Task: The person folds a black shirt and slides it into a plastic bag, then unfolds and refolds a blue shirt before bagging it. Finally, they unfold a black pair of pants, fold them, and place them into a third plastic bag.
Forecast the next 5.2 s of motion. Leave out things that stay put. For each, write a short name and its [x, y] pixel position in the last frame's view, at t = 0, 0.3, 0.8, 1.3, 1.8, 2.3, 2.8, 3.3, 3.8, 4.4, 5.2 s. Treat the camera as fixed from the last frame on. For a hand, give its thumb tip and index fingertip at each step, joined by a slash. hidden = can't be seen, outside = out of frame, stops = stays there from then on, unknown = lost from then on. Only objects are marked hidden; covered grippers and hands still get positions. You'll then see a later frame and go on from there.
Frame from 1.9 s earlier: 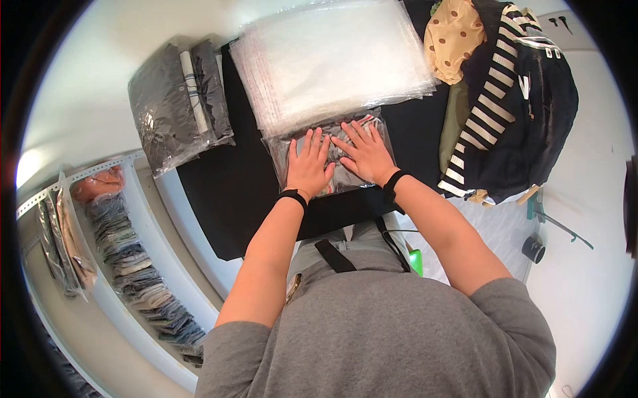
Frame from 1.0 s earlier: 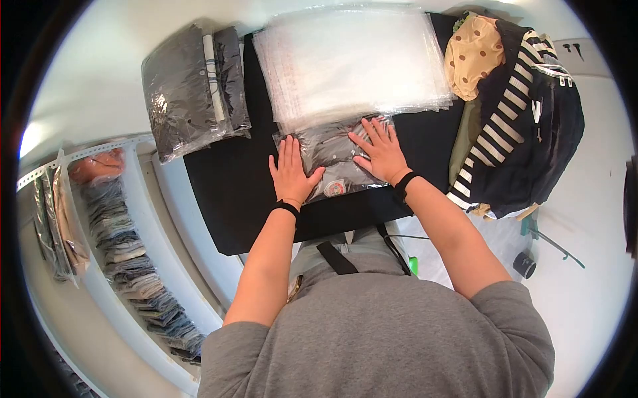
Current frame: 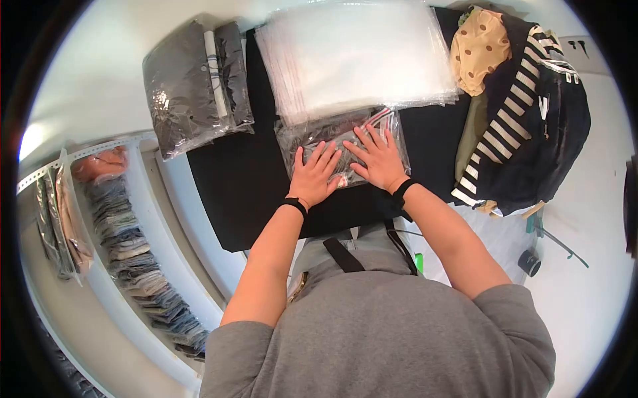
dark folded shirt in clear bag: [342, 151] [342, 151] [343, 144] [345, 149] [337, 169] stops
left hand: [338, 178]/[339, 153] [338, 174]/[339, 148] [305, 198]/[307, 176] [286, 187]/[283, 185] [263, 168]/[267, 174] [291, 182]/[287, 186] [292, 179]/[282, 181] stops
right hand: [353, 164]/[346, 143] [352, 161]/[345, 138] [393, 183]/[380, 168] [413, 168]/[410, 161] [405, 149]/[400, 151] [389, 170]/[390, 175] [395, 146]/[399, 149] [398, 157]/[398, 165] [399, 154]/[399, 156] [397, 161]/[401, 161] [395, 181]/[403, 187]

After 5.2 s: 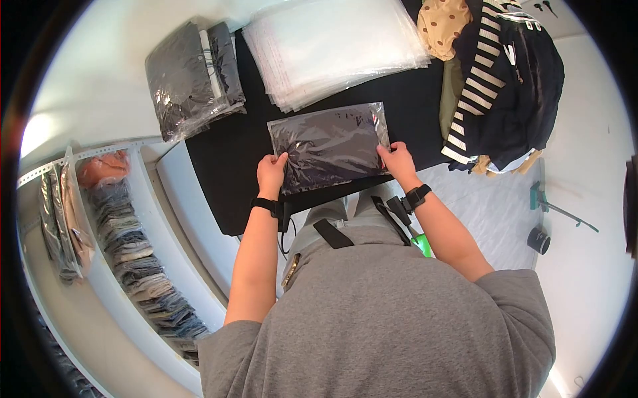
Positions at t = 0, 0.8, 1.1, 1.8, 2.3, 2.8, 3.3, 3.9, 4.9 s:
dark folded shirt in clear bag: [330, 147] [326, 149] [213, 102] [163, 82] [173, 76] stops
black pants with white lettering: [523, 92] [523, 92] [523, 92] [523, 92] [523, 92] [528, 85] [518, 83] [404, 151] [387, 146]
left hand: [286, 153]/[276, 160] [286, 165]/[290, 160] [193, 169]/[190, 150] [176, 105]/[178, 105] [233, 147]/[236, 144] [273, 136]/[275, 133] [334, 119]/[334, 115] [343, 159]/[340, 148] [320, 156]/[295, 117]
right hand: [383, 145]/[392, 152] [385, 152]/[379, 141] [345, 34]/[320, 34] [403, 83]/[393, 85] [459, 78]/[450, 79] [516, 53]/[528, 54] [539, 52]/[538, 52] [387, 220]/[379, 214] [506, 90]/[492, 71]

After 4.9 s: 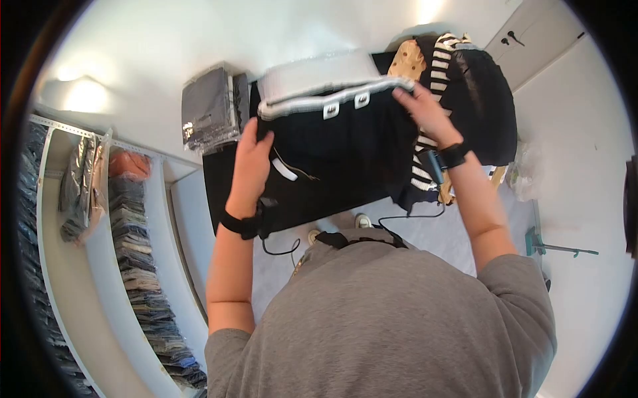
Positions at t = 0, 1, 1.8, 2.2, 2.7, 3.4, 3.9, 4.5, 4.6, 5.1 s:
black pants with white lettering: [339, 159] [355, 113] [354, 126] [361, 135] [324, 119] [288, 140] [260, 170] [304, 183] stops
left hand: [270, 131]/[264, 117] outside/[274, 4] [356, 48]/[367, 38] [348, 25]/outside outside [215, 7]/outside [143, 137]/[143, 138] [232, 211]/[220, 203] [233, 212]/[220, 203] [232, 209]/[220, 208]
right hand: [394, 91]/[390, 85] [454, 10]/[437, 10] [359, 46]/[363, 27] [395, 26]/[370, 11] [404, 94]/[399, 83] [338, 157]/[339, 137] [376, 162]/[376, 160] [382, 157]/[392, 159] [377, 157]/[386, 161] [381, 143]/[390, 140]

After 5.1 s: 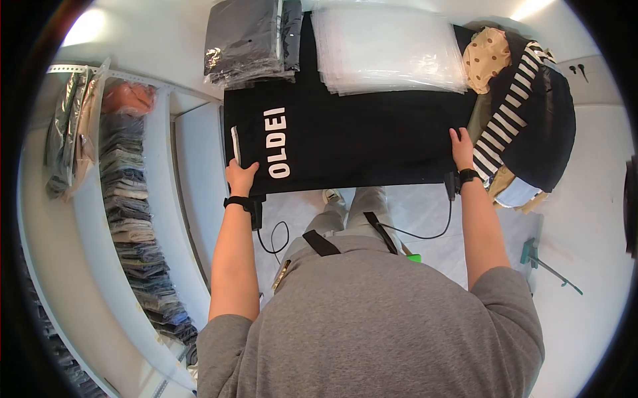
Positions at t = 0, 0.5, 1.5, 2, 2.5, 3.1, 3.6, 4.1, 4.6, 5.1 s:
black pants with white lettering: [344, 142] [341, 144] [336, 140] [336, 132] [346, 134] [343, 135] [320, 135] [311, 134] stops
left hand: [257, 163]/[240, 159] [248, 157]/[232, 158] [313, 174]/[310, 163] [315, 155]/[317, 147] [337, 173]/[343, 152] [336, 173]/[342, 152] [334, 174]/[334, 158] [336, 174]/[341, 153] [336, 174]/[336, 158] [296, 162]/[297, 150]
right hand: [451, 128]/[458, 127] [439, 145]/[440, 145] [356, 164]/[352, 156] [358, 150]/[362, 149] [437, 152]/[447, 152] [440, 138]/[433, 137] [342, 166]/[337, 138] [366, 143]/[371, 114] [344, 150]/[343, 125] [332, 165]/[333, 138]

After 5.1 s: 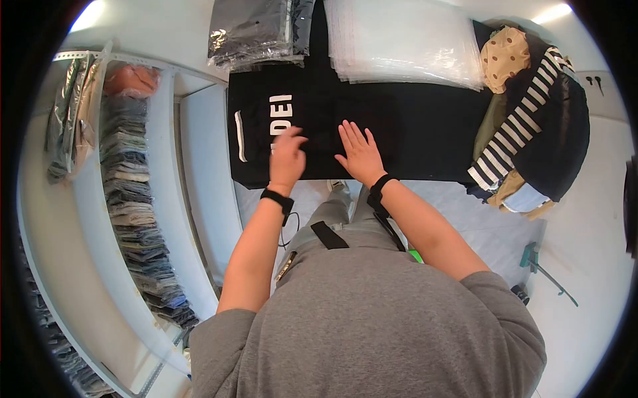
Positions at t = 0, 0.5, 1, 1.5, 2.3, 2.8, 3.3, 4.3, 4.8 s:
black pants with white lettering: [314, 122] [312, 126] [309, 122] [311, 122] [365, 119] [364, 126] [368, 125] [366, 125] [379, 123]
left hand: [301, 150]/[303, 138] [260, 162]/[265, 150] [258, 146]/[249, 134] [259, 137]/[248, 136] [344, 157]/[343, 132] [329, 148]/[345, 128] [362, 132]/[367, 109] [334, 103]/[320, 102] [329, 152]/[350, 146]

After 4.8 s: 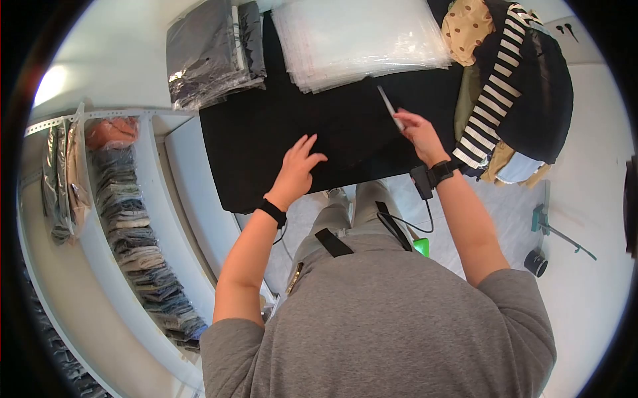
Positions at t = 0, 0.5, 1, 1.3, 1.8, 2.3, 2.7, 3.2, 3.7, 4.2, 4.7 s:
black pants with white lettering: [349, 127] [347, 129] [351, 126] [353, 124] [402, 124] [424, 126] [470, 148] [462, 162] [452, 168] [394, 173] [391, 143]
clear plastic bag: hidden hidden hidden hidden hidden [365, 30] [377, 72] [382, 90] [382, 100] [393, 95] [383, 95]
left hand: [304, 169]/[322, 159] [350, 165]/[353, 138] [341, 159]/[345, 137] [338, 99]/[335, 87] [316, 67]/[314, 55] [319, 66]/[314, 70] [414, 119]/[411, 117] [360, 147]/[349, 121] [361, 155]/[365, 133] [352, 136]/[369, 114] [345, 147]/[364, 122]
right hand: [405, 128]/[397, 112] [396, 131]/[396, 139] [369, 130]/[369, 124] [372, 129]/[367, 124] [424, 126]/[410, 121] [451, 131]/[437, 124] [502, 159]/[490, 146] [490, 170]/[478, 159] [479, 171]/[467, 161] [418, 158]/[402, 160] [412, 125]/[397, 131]

